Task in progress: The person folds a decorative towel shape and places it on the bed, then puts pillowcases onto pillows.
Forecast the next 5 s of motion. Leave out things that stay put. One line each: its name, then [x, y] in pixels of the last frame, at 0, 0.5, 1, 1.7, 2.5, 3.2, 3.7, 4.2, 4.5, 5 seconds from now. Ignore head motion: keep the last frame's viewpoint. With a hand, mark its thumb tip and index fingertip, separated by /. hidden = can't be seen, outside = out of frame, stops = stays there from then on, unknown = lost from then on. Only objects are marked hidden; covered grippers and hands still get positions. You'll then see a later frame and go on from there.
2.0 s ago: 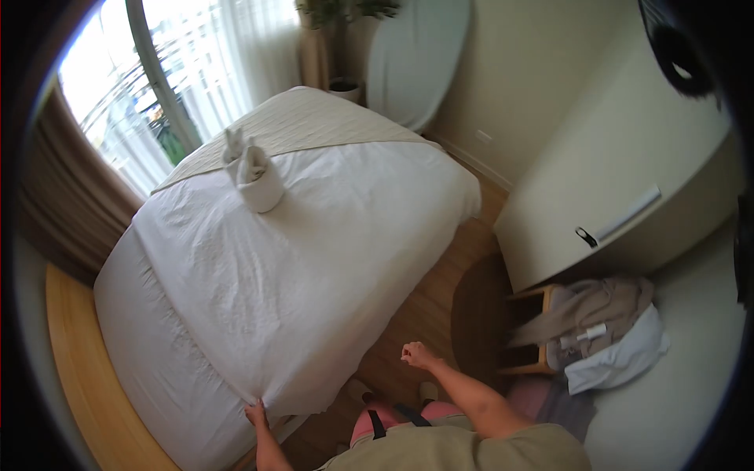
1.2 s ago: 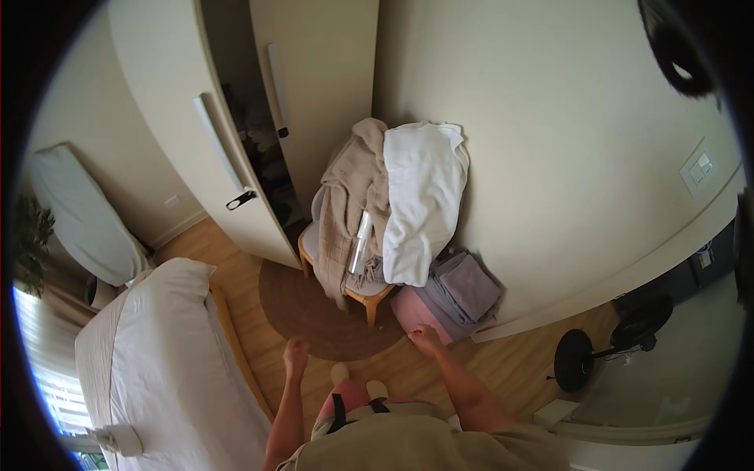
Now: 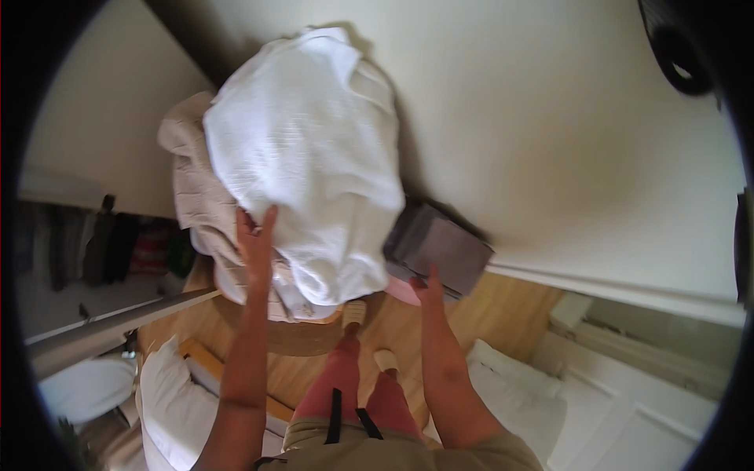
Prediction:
white towel: [312, 165] [362, 154] [466, 150] [317, 135] hidden hidden hidden hidden hidden hidden
stack of folded white pillowcases: hidden [251, 112] [290, 98] [154, 422] outside outside outside outside stops
white spray bottle: [277, 269] [277, 269] [277, 269] [277, 269] [262, 385] outside outside outside outside hidden
left hand: [271, 205]/[260, 197] [357, 242]/[358, 206] [282, 116]/[265, 131] [177, 456]/[161, 433] outside outside outside outside unknown
right hand: [434, 258]/[427, 265] [387, 147]/[388, 137] [587, 110]/[598, 102] [175, 210]/[176, 179] [237, 403]/[234, 386] outside outside unknown

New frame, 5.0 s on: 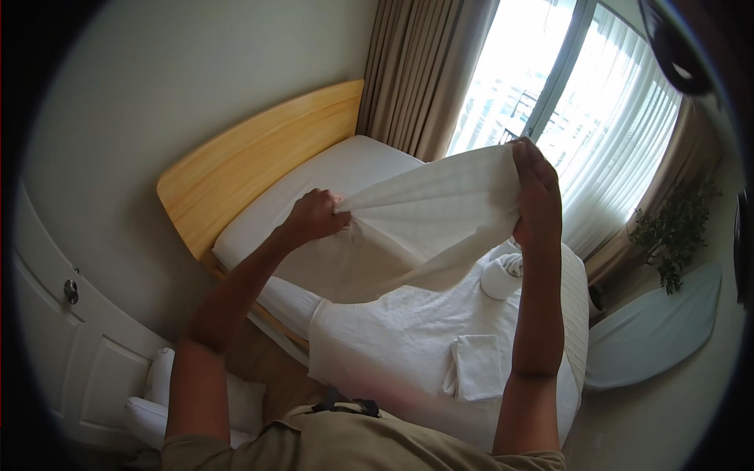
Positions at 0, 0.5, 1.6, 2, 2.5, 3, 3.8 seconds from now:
white pillowcase: [406, 230] [355, 264] [339, 232] [309, 264] stops
white pillow with a black corner: [148, 419] [148, 419] [148, 419] [148, 419] [148, 419] [127, 418] [397, 304]
left hand: [349, 216]/[350, 209] [346, 229]/[354, 189] [281, 155]/[282, 155] [260, 279]/[255, 268] [138, 401]/[123, 382] [131, 418]/[125, 415] [225, 264]/[226, 261]
right hand: [519, 140]/[502, 154] [344, 190]/[349, 179] [402, 142]/[399, 145] [346, 250]/[344, 238] [344, 380]/[349, 370] [199, 409]/[197, 388] [363, 399]/[391, 375]

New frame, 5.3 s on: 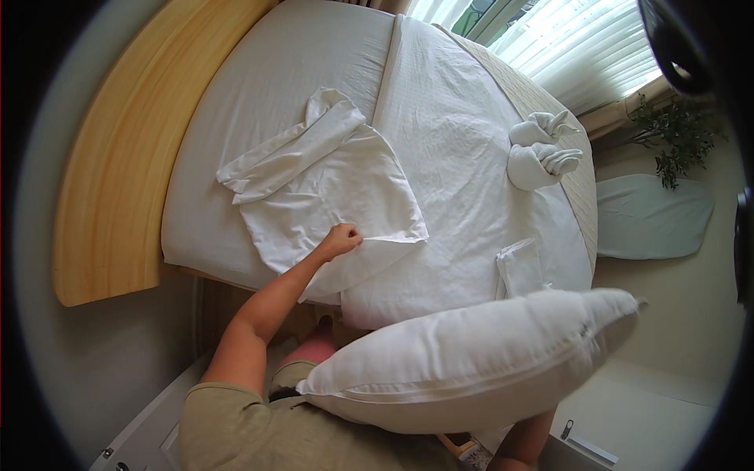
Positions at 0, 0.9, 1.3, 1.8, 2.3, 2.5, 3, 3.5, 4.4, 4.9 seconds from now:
white pillowcase: [324, 188] [316, 153] [329, 155] [320, 155] [317, 172] [327, 166] [327, 162] [353, 229] [361, 212] [654, 206]
white pillow with a black corner: [471, 359] [369, 279] [383, 269] [403, 267] [402, 263] [401, 260] [387, 264] [406, 274] [420, 248] [505, 239]
left hand: [358, 240]/[357, 241] [320, 194]/[325, 196] [263, 206]/[262, 196] [307, 233]/[315, 210] [340, 287]/[360, 255] [354, 256]/[359, 219] [427, 167]/[423, 166] [491, 332]/[491, 330] [419, 250]/[417, 241] [587, 316]/[596, 307]
right hand: [583, 312]/[575, 298] [403, 203]/[397, 210] [449, 178]/[438, 184] [330, 236]/[331, 216] [309, 226]/[306, 216] [337, 260]/[332, 250] [401, 210]/[401, 202] [441, 250]/[443, 235] [397, 201]/[393, 184] [630, 198]/[627, 166]

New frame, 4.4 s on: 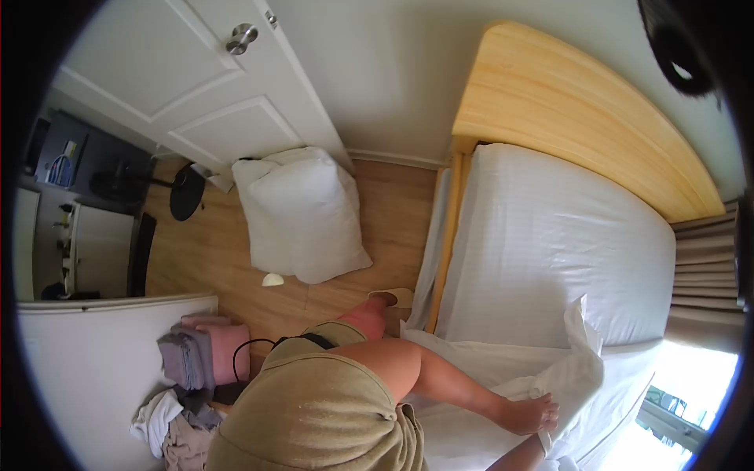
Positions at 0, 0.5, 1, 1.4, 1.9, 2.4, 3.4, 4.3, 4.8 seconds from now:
white pillowcase: [565, 377] hidden [603, 447] [554, 362] [584, 399] [588, 422] [575, 388] [570, 393] [568, 379]
white pillow with a black corner: [495, 406] outside [540, 444] [504, 403] [517, 448] [531, 454] [520, 432] [525, 430] [523, 424]
left hand: [538, 425]/[547, 423] outside outside/[508, 467] [502, 410]/[498, 395] [561, 452]/[574, 448] outside [516, 436]/[515, 436] [475, 420]/[476, 425] [463, 383]/[471, 376]

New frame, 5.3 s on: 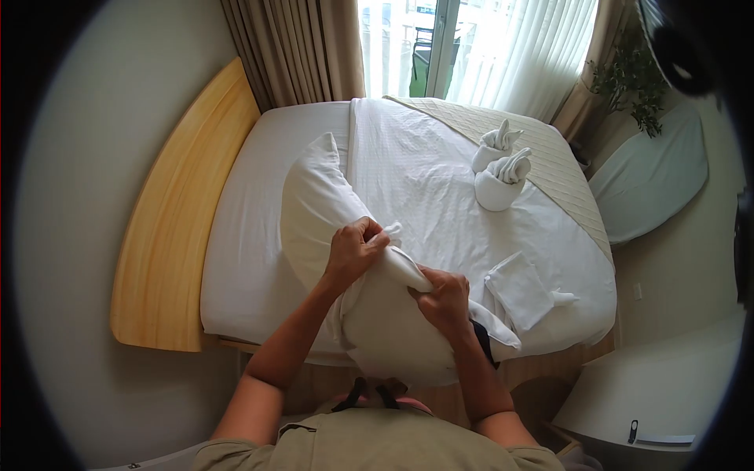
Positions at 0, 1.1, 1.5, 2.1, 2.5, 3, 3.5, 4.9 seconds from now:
white pillowcase: [320, 218] [369, 258] [363, 251] [357, 230] [408, 264] [380, 271] hidden [400, 415]
white pillow with a black corner: [383, 288] [397, 299] [390, 305] [386, 326] [403, 328] [420, 391] [417, 308] [394, 279]
left hand: [385, 235]/[378, 229] [359, 356]/[356, 345] [407, 291]/[413, 278] [387, 278]/[404, 264] [319, 287]/[319, 284] [283, 301]/[277, 268] [302, 334]/[295, 301] [253, 414]/[245, 381]
right hand: [415, 285]/[411, 265] [401, 329]/[397, 319] [439, 316]/[442, 308] [417, 251]/[415, 225] [483, 304]/[485, 301] [581, 294]/[575, 282] [509, 342]/[518, 327] [571, 348]/[593, 320]

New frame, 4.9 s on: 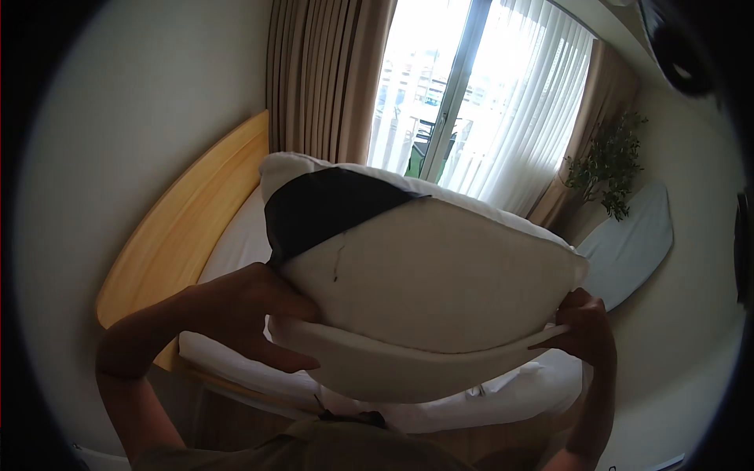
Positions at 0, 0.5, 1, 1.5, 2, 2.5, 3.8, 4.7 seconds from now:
white pillowcase: [418, 374] [440, 358] [430, 411] [365, 368] [393, 418] [403, 440] [395, 276] [367, 330]
white pillow with a black corner: [424, 271] [444, 259] [450, 356] [456, 342] [431, 355] [396, 389] [395, 283] [367, 330]
left hand: [309, 357]/[309, 330] [342, 328]/[341, 309] [363, 403]/[355, 387] [377, 289]/[352, 273] [452, 348]/[501, 272] [424, 430]/[470, 415] [346, 151]/[327, 136] [335, 415]/[331, 413]
right hand: [534, 345]/[547, 321] [589, 354]/[606, 317] [401, 364]/[375, 323] [404, 401]/[395, 367] [482, 434]/[494, 415] [524, 396]/[556, 353] [512, 168]/[513, 173] [347, 395]/[334, 386]

